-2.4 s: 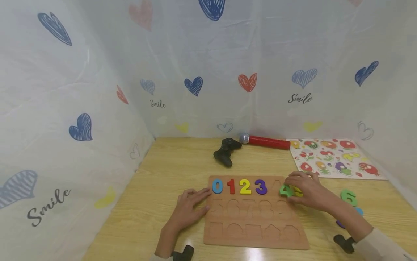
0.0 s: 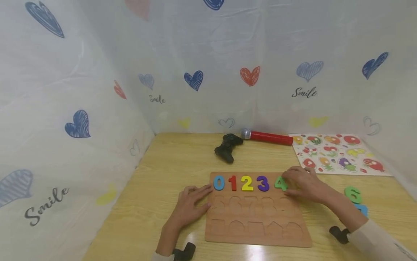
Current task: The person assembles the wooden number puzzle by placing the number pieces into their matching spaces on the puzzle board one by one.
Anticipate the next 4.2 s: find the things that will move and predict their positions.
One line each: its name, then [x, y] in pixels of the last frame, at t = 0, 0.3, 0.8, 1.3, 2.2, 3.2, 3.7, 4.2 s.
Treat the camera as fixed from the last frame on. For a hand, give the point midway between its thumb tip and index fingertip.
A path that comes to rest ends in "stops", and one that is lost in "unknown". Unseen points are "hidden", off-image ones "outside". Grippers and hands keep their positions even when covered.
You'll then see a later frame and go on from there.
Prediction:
purple number 5 piece: [347, 221] [347, 221] [347, 221] [347, 221] [348, 214] [348, 217] [345, 215] [340, 213]
right hand: [283, 187] [291, 189] [306, 192] [314, 196] [333, 211] [341, 220] [338, 218] [332, 216]

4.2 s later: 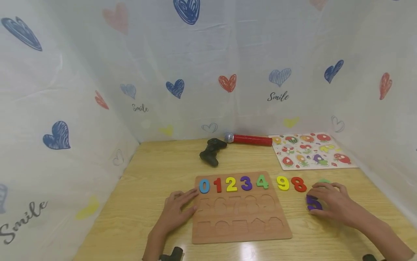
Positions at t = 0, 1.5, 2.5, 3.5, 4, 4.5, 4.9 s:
purple number 5 piece: [314, 204] [300, 201] [290, 200] [279, 200] [273, 200] [268, 200] [263, 200]
right hand: [309, 207] [295, 205] [285, 203] [274, 203] [268, 203] [263, 204] [258, 204]

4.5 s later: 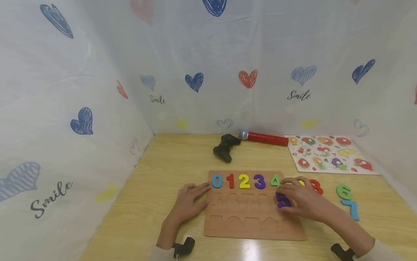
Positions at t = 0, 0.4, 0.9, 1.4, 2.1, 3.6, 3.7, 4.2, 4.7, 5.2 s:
purple number 5 piece: [283, 201] [278, 200] [272, 201] [265, 201] [256, 202] [237, 201] [236, 201] [231, 201] [226, 201] [219, 200]
right hand: [277, 204] [272, 203] [265, 204] [258, 204] [248, 205] [229, 205] [228, 205] [224, 205] [219, 204] [211, 204]

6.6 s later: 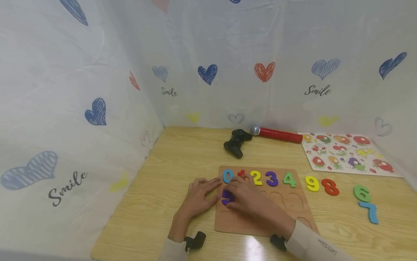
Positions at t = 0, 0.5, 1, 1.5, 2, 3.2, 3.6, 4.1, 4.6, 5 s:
right hand: [223, 200] [232, 198] [255, 201] [273, 199] [291, 199] [329, 196] [339, 196] [350, 193] [357, 194] [360, 194]

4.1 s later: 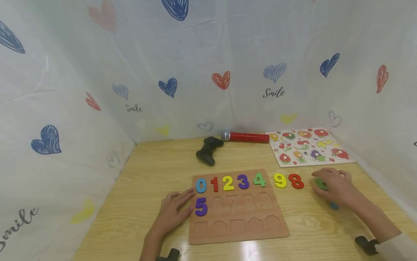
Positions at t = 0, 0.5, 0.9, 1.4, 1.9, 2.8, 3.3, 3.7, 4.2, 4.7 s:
green number 6 piece: [322, 183] [324, 182] [324, 182] [319, 183] [312, 185] [298, 190] [292, 192] [288, 193] [283, 195] [276, 196]
right hand: [313, 184] [319, 184] [322, 184] [317, 184] [310, 189] [296, 194] [290, 196] [286, 196] [281, 199] [274, 201]

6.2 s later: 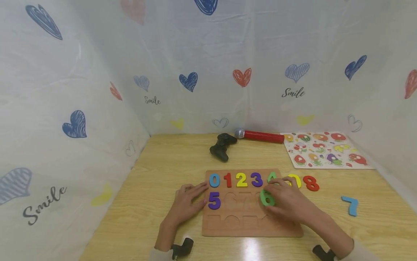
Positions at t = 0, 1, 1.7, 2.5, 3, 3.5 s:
green number 6 piece: [268, 198] [263, 198] [258, 198] [248, 200] [242, 199] [235, 200]
right hand: [263, 202] [259, 201] [253, 201] [243, 202] [236, 203] [230, 204]

